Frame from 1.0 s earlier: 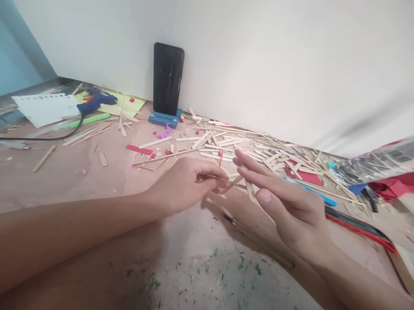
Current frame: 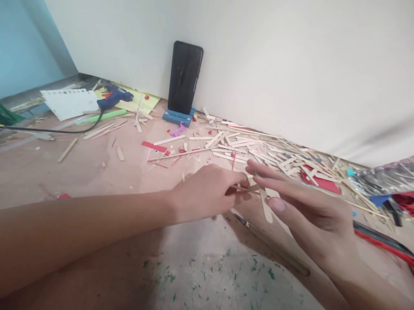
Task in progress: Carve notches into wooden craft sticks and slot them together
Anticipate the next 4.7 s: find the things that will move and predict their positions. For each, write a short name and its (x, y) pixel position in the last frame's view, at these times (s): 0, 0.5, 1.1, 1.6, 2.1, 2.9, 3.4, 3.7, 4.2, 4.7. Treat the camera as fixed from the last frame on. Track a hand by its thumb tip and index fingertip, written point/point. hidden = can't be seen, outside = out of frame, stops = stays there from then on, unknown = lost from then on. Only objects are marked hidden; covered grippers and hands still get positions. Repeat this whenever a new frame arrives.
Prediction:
slotted craft stick cross: (247, 189) (249, 189) (247, 197) (243, 168) (241, 168) (243, 170) (243, 169) (243, 170) (245, 174) (249, 179)
single notched craft stick: (265, 202) (267, 196) (284, 178) (283, 173) (270, 184) (276, 185) (278, 182) (274, 183) (268, 184) (266, 190)
left hand: (250, 194)/(248, 196) (245, 193)/(249, 197) (259, 178)/(237, 207) (247, 162)/(239, 182) (246, 171)/(240, 180) (248, 174)/(239, 187) (247, 173)/(240, 185) (245, 174)/(239, 187) (248, 177)/(246, 190) (250, 185)/(246, 201)
right hand: (264, 197)/(259, 182) (273, 193)/(267, 175) (276, 181)/(270, 181) (280, 182)/(272, 183) (269, 192)/(271, 175) (272, 191)/(273, 179) (275, 189)/(272, 177) (273, 188)/(270, 180) (268, 189)/(264, 182) (263, 191)/(260, 187)

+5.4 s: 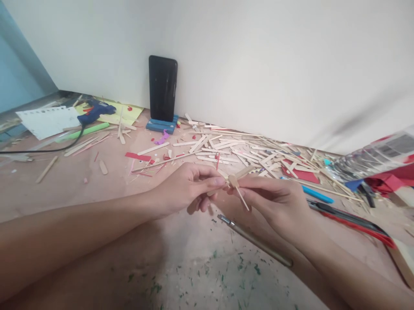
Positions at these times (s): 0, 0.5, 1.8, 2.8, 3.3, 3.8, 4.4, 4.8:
slotted craft stick cross: (230, 182) (231, 182) (226, 186) (231, 209) (234, 217) (235, 209) (234, 205) (235, 209)
single notched craft stick: (239, 192) (235, 192) (228, 194) (230, 214) (234, 218) (232, 218) (233, 214) (235, 216)
left hand: (227, 181)/(227, 193) (227, 183)/(226, 195) (225, 186)/(224, 196) (233, 202)/(223, 213) (235, 213)/(228, 227) (237, 206)/(229, 221) (234, 228)/(241, 217) (249, 278)/(247, 226)
right hand: (234, 190)/(229, 196) (230, 193)/(229, 201) (225, 192)/(223, 188) (240, 188)/(240, 195) (239, 190)/(244, 204) (236, 188)/(238, 200) (236, 183)/(237, 197) (235, 185)/(239, 201)

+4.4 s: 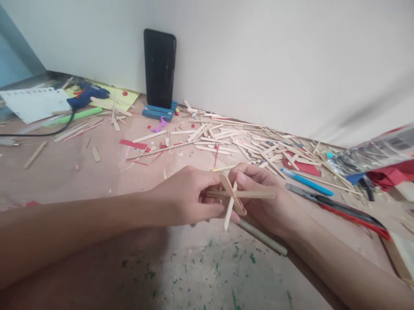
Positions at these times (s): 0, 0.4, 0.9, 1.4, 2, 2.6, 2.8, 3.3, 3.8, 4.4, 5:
slotted craft stick cross: (233, 195) (234, 198) (233, 199) (232, 206) (237, 190) (226, 172) (224, 169) (226, 174) stops
single notched craft stick: (231, 204) (233, 206) (232, 210) (232, 214) (239, 200) (230, 177) (227, 174) (227, 181) stops
left hand: (231, 218)/(239, 207) (245, 268)/(245, 216) (244, 269)/(248, 214) (242, 274)/(247, 218) (236, 200)/(225, 211) (222, 176)/(220, 195) (223, 170)/(217, 189) (226, 170)/(219, 191) (225, 171)/(218, 191) (221, 170)/(219, 187) (222, 171)/(220, 187)
right hand: (236, 172)/(236, 187) (235, 174)/(238, 190) (233, 177)/(236, 191) (231, 180)/(236, 196) (232, 172)/(227, 176) (236, 168)/(234, 179) (238, 181)/(230, 192) (220, 201)/(233, 223) (220, 201)/(231, 223) (223, 197)/(232, 219) (222, 197)/(232, 220)

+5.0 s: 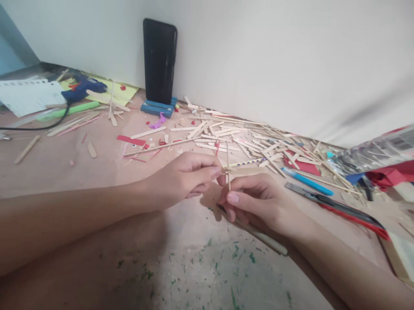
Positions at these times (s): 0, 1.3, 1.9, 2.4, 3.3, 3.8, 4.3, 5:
slotted craft stick cross: (228, 171) (235, 166) (233, 176) (231, 171) (233, 174) (245, 163) (246, 167) (232, 178)
single notched craft stick: (229, 178) (235, 164) (233, 179) (234, 177) (242, 180) (251, 165) (250, 171) (236, 192)
left hand: (224, 169)/(221, 185) (227, 165)/(221, 186) (227, 177)/(226, 192) (226, 168)/(220, 186) (230, 182)/(221, 196) (231, 181)/(215, 195) (227, 182)/(215, 194) (226, 184)/(223, 195)
right hand: (224, 196)/(233, 219) (224, 183)/(224, 198) (235, 170)/(227, 159) (224, 187)/(215, 182) (230, 178)/(237, 200) (241, 167)/(235, 182) (239, 172)/(240, 193) (228, 186)/(226, 206)

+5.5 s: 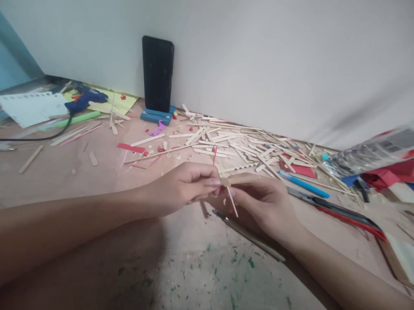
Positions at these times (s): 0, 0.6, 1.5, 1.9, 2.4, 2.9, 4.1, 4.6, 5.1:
slotted craft stick cross: (226, 183) (222, 191) (213, 185) (217, 189) (216, 192) (206, 180) (226, 174) (224, 174) (227, 182)
single notched craft stick: (230, 195) (232, 202) (233, 209) (235, 210) (238, 214) (234, 206) (245, 157) (239, 160) (228, 174)
left hand: (225, 184)/(214, 196) (226, 173)/(213, 188) (220, 163)/(213, 178) (222, 164)/(216, 181) (226, 172)/(217, 183) (226, 179)/(218, 169) (220, 179)/(215, 197) (217, 180)/(214, 193) (220, 185)/(215, 200)
right hand: (220, 190)/(218, 191) (220, 197)/(217, 201) (228, 184)/(223, 192) (228, 194)/(237, 211) (230, 200)/(241, 213) (239, 179)/(242, 198) (241, 173)/(236, 179) (242, 178)/(232, 174) (230, 186)/(229, 193)

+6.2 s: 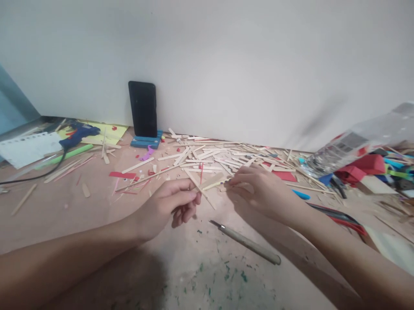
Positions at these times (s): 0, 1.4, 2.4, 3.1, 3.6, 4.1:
slotted craft stick cross: (201, 189) (197, 202) (197, 205) (193, 203) (203, 205) (207, 209)
single notched craft stick: hidden (226, 189) (229, 199) (215, 202) (217, 203) (218, 208)
left hand: (197, 193)/(195, 205) (197, 198)/(177, 209) (192, 208)/(196, 219) (190, 204)/(187, 217) (206, 199)/(204, 209) (207, 199)/(206, 209)
right hand: (233, 189)/(228, 192) (225, 188)/(224, 192) (226, 197)/(225, 198) (214, 200)/(215, 203) (210, 205)/(213, 208) (213, 204)/(213, 209)

